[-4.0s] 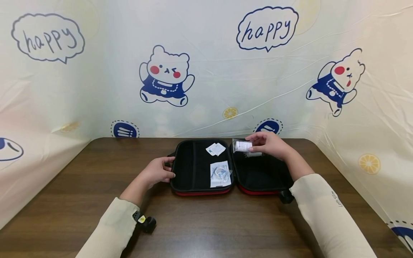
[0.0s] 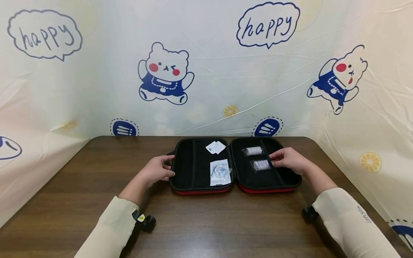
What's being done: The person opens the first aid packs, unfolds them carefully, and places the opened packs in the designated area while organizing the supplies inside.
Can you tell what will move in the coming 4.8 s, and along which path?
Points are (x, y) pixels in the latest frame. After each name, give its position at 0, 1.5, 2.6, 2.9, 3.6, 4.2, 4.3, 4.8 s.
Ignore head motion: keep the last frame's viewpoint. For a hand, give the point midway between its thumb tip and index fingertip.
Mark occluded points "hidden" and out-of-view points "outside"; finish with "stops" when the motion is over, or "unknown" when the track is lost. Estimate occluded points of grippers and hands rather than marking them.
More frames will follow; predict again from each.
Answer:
tape roll in clear blue wrapper: (220, 171) (220, 171) (220, 171) (220, 171) (221, 169) (228, 162) (232, 161) (248, 150)
right hand: (264, 162) (251, 156) (220, 162) (216, 168) (217, 171) (227, 164) (230, 163) (248, 153)

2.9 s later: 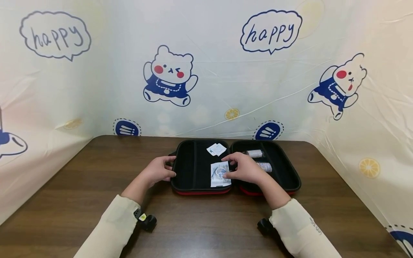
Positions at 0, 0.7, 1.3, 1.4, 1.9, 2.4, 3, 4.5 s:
tape roll in clear blue wrapper: (221, 172) (222, 171) (230, 164) (233, 163) (249, 153) (262, 152) (276, 162) (279, 180)
right hand: (217, 169) (218, 172) (228, 165) (232, 164) (249, 155) (261, 153) (275, 162) (276, 179)

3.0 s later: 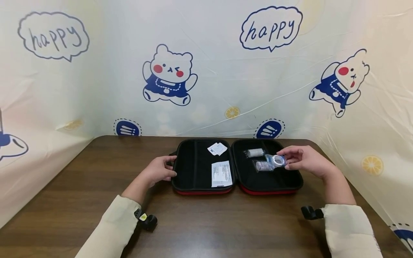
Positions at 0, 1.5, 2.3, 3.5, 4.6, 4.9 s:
tape roll in clear blue wrapper: (277, 161) (280, 179) (272, 183) stops
right hand: (276, 161) (278, 179) (272, 179) (271, 169) (269, 165) (269, 162)

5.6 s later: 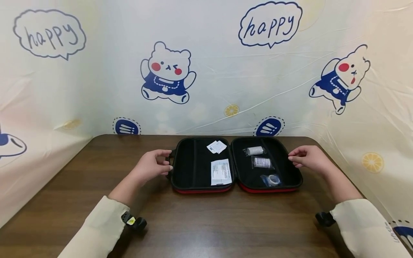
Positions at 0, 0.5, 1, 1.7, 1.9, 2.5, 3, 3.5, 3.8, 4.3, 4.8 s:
large flat white packet: (221, 172) (221, 172) (221, 172) (221, 172) (221, 172) (220, 173) (219, 178) (218, 179) (218, 178) (223, 170) (217, 162)
left hand: (165, 161) (178, 156) (191, 151) (210, 155) (212, 156) (214, 160) (216, 169) (213, 175) (211, 175) (209, 166) (198, 158)
right hand: (284, 159) (288, 162) (289, 166) stops

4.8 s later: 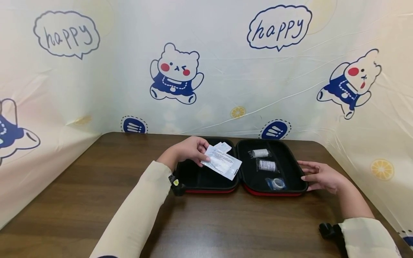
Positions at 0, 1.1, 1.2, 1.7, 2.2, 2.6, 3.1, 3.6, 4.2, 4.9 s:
large flat white packet: (222, 162) (196, 156) (193, 157) (179, 164) (184, 169) (194, 171) (200, 173) (193, 174) (205, 177) (214, 178)
left hand: (204, 158) (177, 155) (175, 155) (162, 159) (169, 164) (180, 165) (186, 168) (177, 168) (187, 173) (193, 175)

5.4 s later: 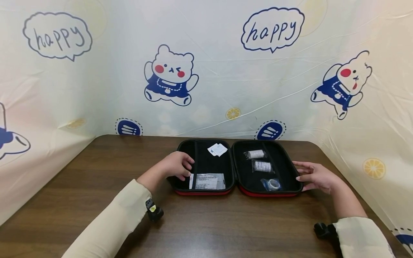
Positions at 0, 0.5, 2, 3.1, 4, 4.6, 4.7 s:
small white wipe sachet: (219, 149) (219, 149) (220, 149) (220, 149) (212, 150) (200, 152) (198, 153)
left hand: (186, 170) (193, 160) (214, 147) (210, 146) (204, 145) (192, 147) (190, 147)

